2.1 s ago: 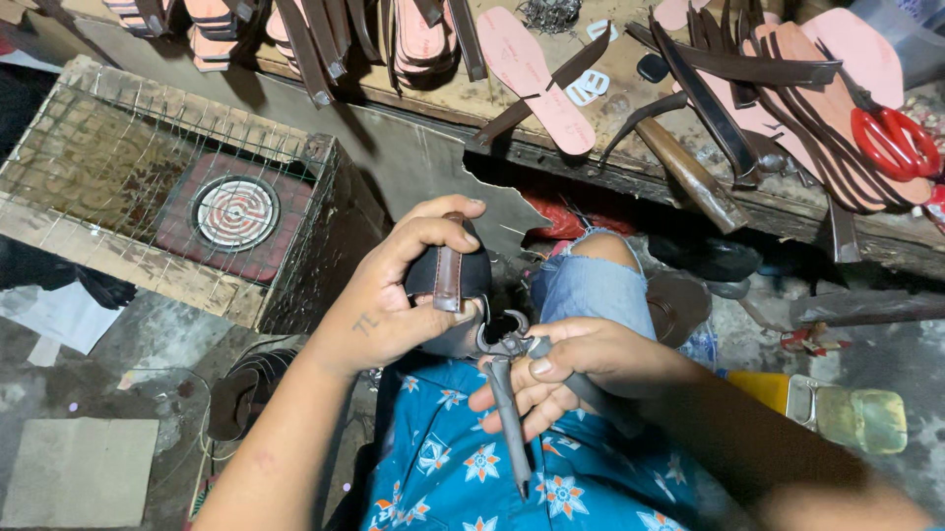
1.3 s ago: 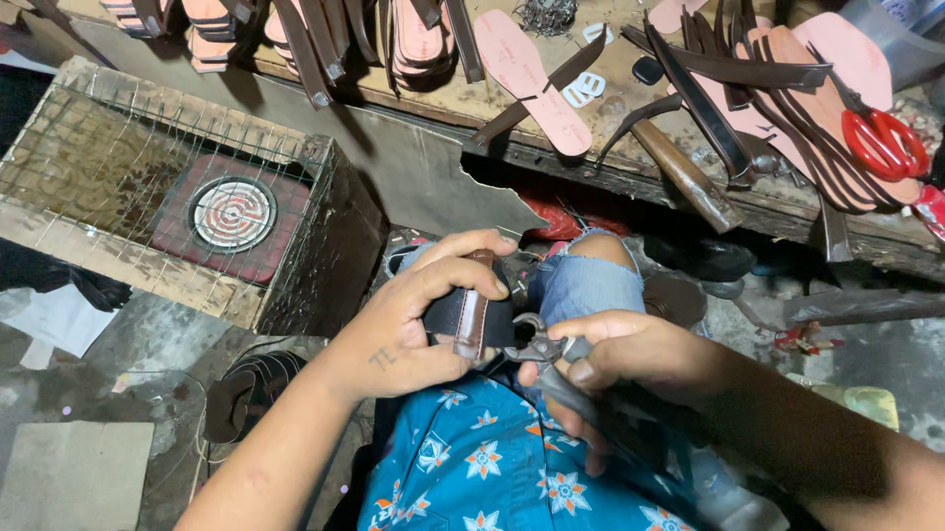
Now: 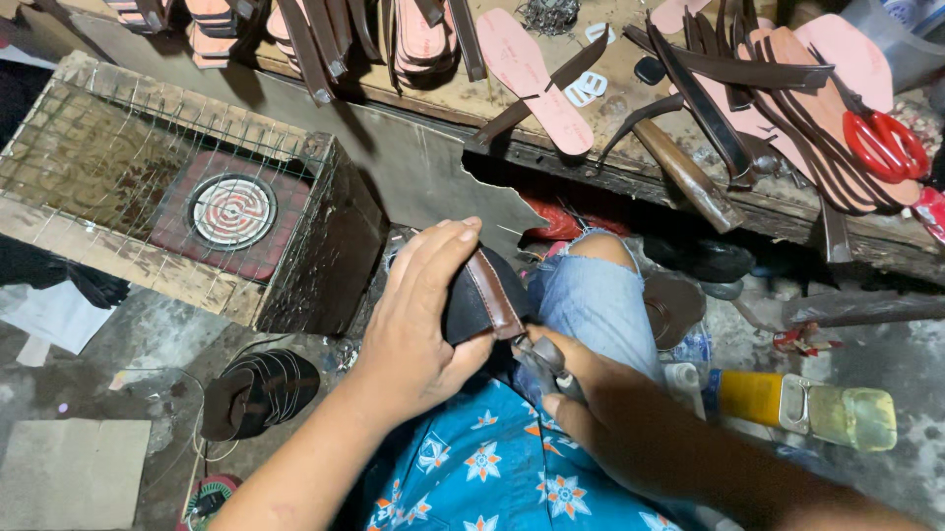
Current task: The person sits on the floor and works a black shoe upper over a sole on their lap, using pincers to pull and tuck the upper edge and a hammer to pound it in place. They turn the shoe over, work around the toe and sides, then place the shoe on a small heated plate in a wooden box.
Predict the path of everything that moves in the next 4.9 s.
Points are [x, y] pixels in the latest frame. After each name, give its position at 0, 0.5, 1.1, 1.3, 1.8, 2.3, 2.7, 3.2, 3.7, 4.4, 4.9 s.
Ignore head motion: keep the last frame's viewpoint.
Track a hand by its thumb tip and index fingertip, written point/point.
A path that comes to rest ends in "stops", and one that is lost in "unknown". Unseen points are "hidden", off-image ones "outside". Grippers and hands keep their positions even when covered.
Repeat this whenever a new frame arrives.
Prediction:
black shoe on a wooden last: [480, 295] [494, 287] [505, 291] [455, 272] [484, 377] [492, 294] [504, 335] [528, 395] [516, 389] [523, 395] [477, 330]
metal pincers: [549, 369] [547, 347] [550, 344] [542, 352] [591, 358] hidden hidden hidden hidden hidden [633, 396]
left hand: [486, 331]/[473, 236] [503, 320]/[470, 231] [516, 324]/[487, 237] [472, 302]/[434, 215] [484, 428]/[488, 315] [493, 378]/[451, 289] [486, 366]/[502, 296] [521, 448]/[526, 362] [511, 436]/[513, 355] [531, 446]/[522, 370] [478, 346]/[468, 311]
right hand: [551, 406]/[530, 336] [556, 386]/[550, 309] [529, 357]/[537, 322] [551, 386]/[550, 336] [577, 382]/[571, 335] [529, 334]/[547, 303] [546, 368]/[532, 259] [564, 442]/[547, 364] [567, 401]/[513, 335] [542, 408]/[530, 349] [499, 431]/[519, 346]

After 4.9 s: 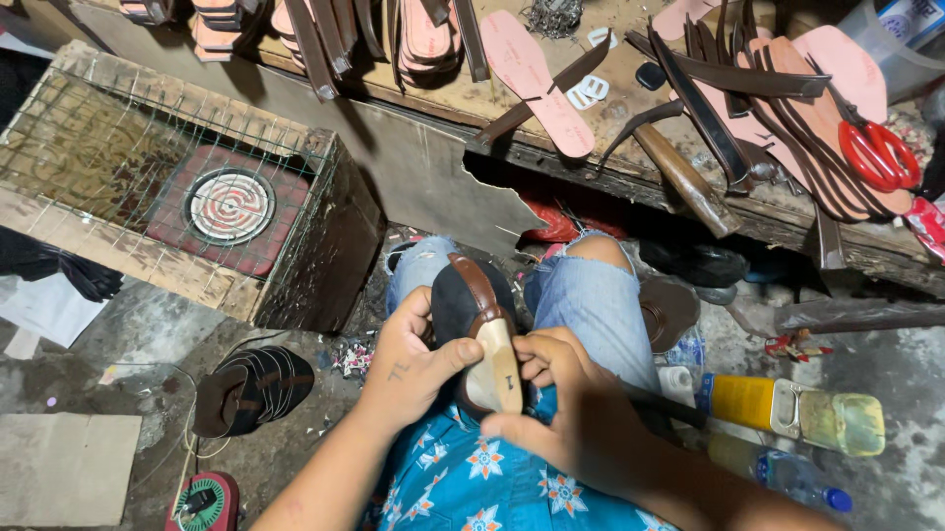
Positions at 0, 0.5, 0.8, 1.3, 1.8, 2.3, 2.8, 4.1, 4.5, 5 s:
black shoe on a wooden last: [477, 330] [513, 292] [504, 274] [467, 272] [540, 339] [516, 306] [510, 303] [497, 282] [504, 292] [502, 294]
metal pincers: [657, 404] [657, 404] [657, 404] [657, 404] [657, 404] [657, 404] [657, 404] [611, 392] [528, 362] [497, 351]
left hand: [478, 346]/[468, 311] [434, 272]/[484, 277] [488, 274]/[514, 264] [447, 254]/[481, 251] [510, 304]/[559, 337] [475, 308]/[448, 273] [474, 297]/[461, 267] [435, 317]/[435, 283] [450, 323]/[451, 298] [446, 334]/[450, 306]
right hand: [497, 432]/[519, 348] [582, 341]/[552, 306] [570, 297]/[554, 270] [551, 327]/[541, 304] [541, 285]/[530, 279] [502, 276]/[502, 265] [486, 273]/[477, 265] [621, 438]/[618, 378] [545, 399]/[524, 354] [508, 379]/[511, 354]

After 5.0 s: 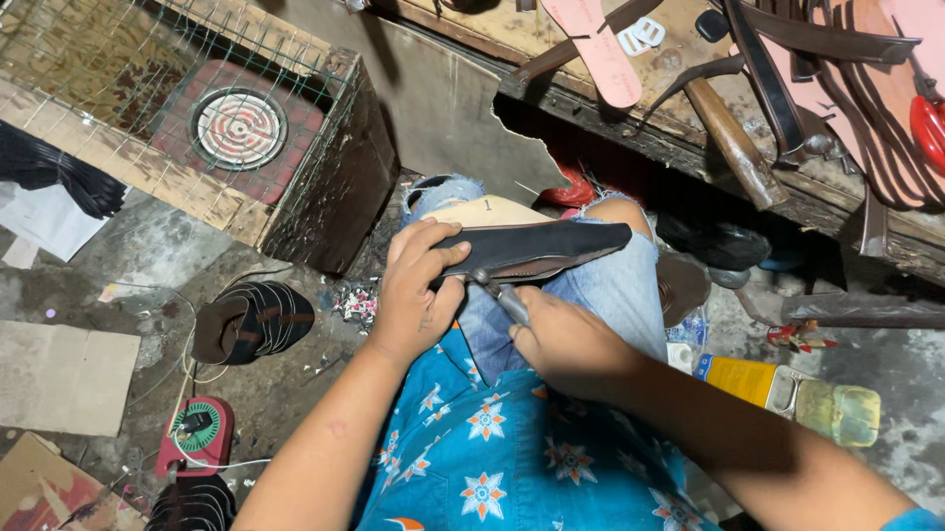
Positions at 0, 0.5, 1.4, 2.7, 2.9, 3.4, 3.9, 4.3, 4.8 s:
black shoe on a wooden last: [520, 243] [520, 243] [531, 234] [538, 235] [541, 238] [548, 236] [540, 233] [549, 234] [557, 232]
metal pincers: [509, 301] [510, 303] [553, 288] [544, 282] [533, 288] [585, 272] [584, 266] [577, 269] [602, 263]
left hand: [456, 279]/[463, 250] [452, 280]/[457, 236] [481, 269]/[482, 217] [492, 265]/[490, 216] [506, 265]/[512, 217] [514, 265]/[517, 213] [507, 265]/[508, 214] [529, 258]/[523, 208] [560, 250]/[545, 205]
right hand: [515, 333]/[520, 309] [519, 329]/[523, 307] [578, 318]/[577, 263] [558, 331]/[562, 288] [539, 326]/[544, 295] [590, 301]/[592, 260] [576, 283]/[589, 259] [577, 312]/[592, 282] [620, 286]/[617, 264]

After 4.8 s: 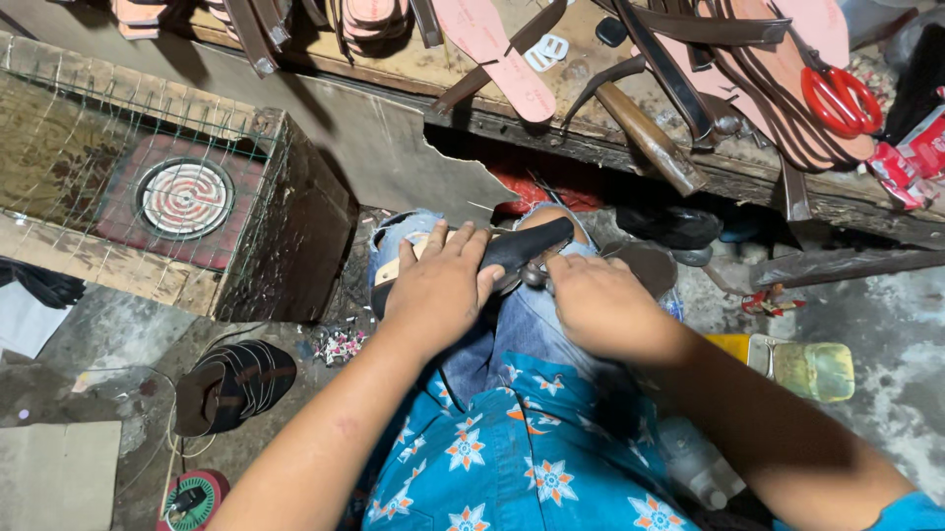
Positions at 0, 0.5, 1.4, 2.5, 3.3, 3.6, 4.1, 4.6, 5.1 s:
black shoe on a wooden last: [495, 254] [498, 250] [500, 252] [497, 260] [478, 271] [487, 266] [484, 277] [480, 272] [571, 325]
metal pincers: [539, 277] [526, 278] [533, 285] [582, 364] stops
wooden-handled hammer: [641, 130] [641, 130] [641, 130] [654, 156] [567, 249] [480, 283] [552, 197] [617, 109] [646, 126]
left hand: [499, 272]/[480, 230] [502, 263]/[488, 225] [513, 256]/[489, 239] [488, 285]/[487, 232] [435, 306]/[444, 255] [428, 305]/[436, 262] [427, 317]/[403, 272] [421, 315]/[397, 251] [568, 384]/[529, 300]
right hand: [564, 295]/[559, 273] [550, 302]/[550, 286] [539, 309]/[540, 284] [643, 205]/[650, 181] [558, 286]/[571, 260] [497, 319]/[517, 297] [575, 235]/[588, 208] [612, 167]/[638, 126] [600, 232]/[552, 231]

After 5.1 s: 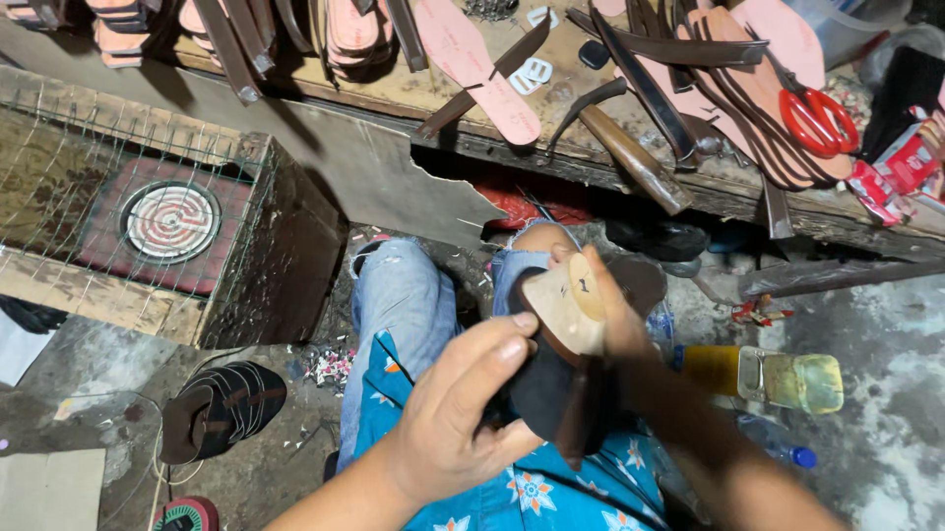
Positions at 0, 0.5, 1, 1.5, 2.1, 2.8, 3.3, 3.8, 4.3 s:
black shoe on a wooden last: [561, 351] [526, 341] [502, 358] [458, 327] [509, 372] [506, 337] [505, 278] [512, 283] [498, 290]
metal pincers: [574, 387] [574, 387] [574, 387] [574, 387] [574, 387] [574, 387] [556, 389] [570, 323] [555, 325]
left hand: [559, 416]/[516, 338] [530, 381]/[521, 323] [468, 386]/[489, 309] [448, 331]/[452, 279] [507, 415]/[504, 352] [469, 335]/[455, 298] [489, 324]/[481, 263] [516, 311]/[514, 266] [510, 323]/[512, 277]
right hand: [589, 253]/[541, 251] [521, 321]/[547, 250] [544, 370]/[548, 245] [487, 374]/[498, 340] [549, 392]/[524, 330] [549, 338]/[538, 290] [551, 429]/[562, 364] [568, 348]/[575, 311] [561, 349]/[578, 329]

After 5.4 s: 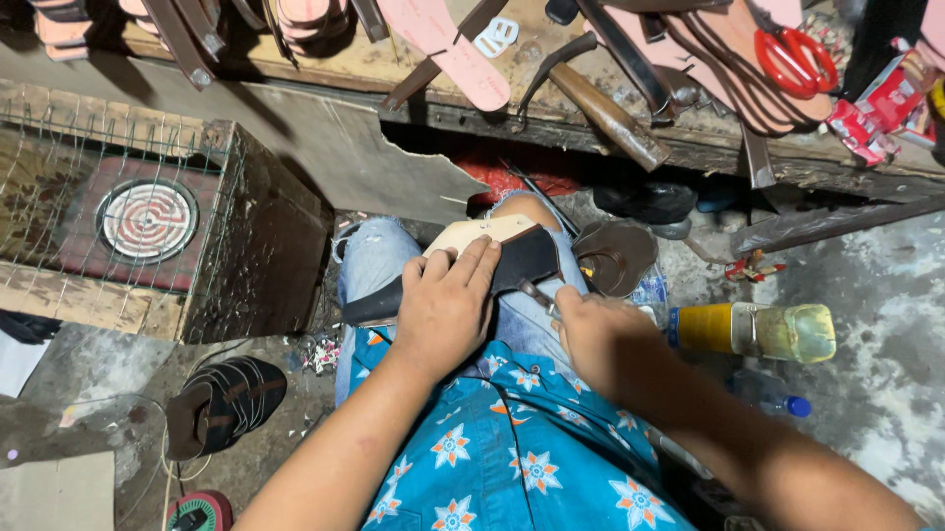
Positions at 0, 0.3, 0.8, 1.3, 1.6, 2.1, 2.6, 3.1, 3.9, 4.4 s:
black shoe on a wooden last: [480, 258] [481, 255] [492, 245] [493, 243] [491, 246] [444, 238] [448, 244] [438, 257] [435, 272] [432, 261]
metal pincers: [540, 298] [534, 286] [535, 277] [534, 293] [506, 275] [497, 309] [465, 313] [475, 319] [443, 322] [426, 304]
left hand: [487, 292]/[494, 242] [490, 288]/[487, 232] [507, 268]/[498, 223] [499, 258]/[485, 216] [491, 271]/[485, 220] [411, 290]/[394, 236] [425, 298]/[401, 248] [408, 309]/[395, 245] [416, 333]/[411, 273] [404, 305]/[405, 263]
right hand: [561, 326]/[574, 317] [557, 307]/[560, 298] [562, 297]/[566, 291] [558, 313]/[561, 292] [521, 298]/[527, 281] [491, 319]/[473, 307] [459, 328]/[454, 323] [465, 334]/[453, 322] [452, 337]/[452, 310] [469, 337]/[462, 312]

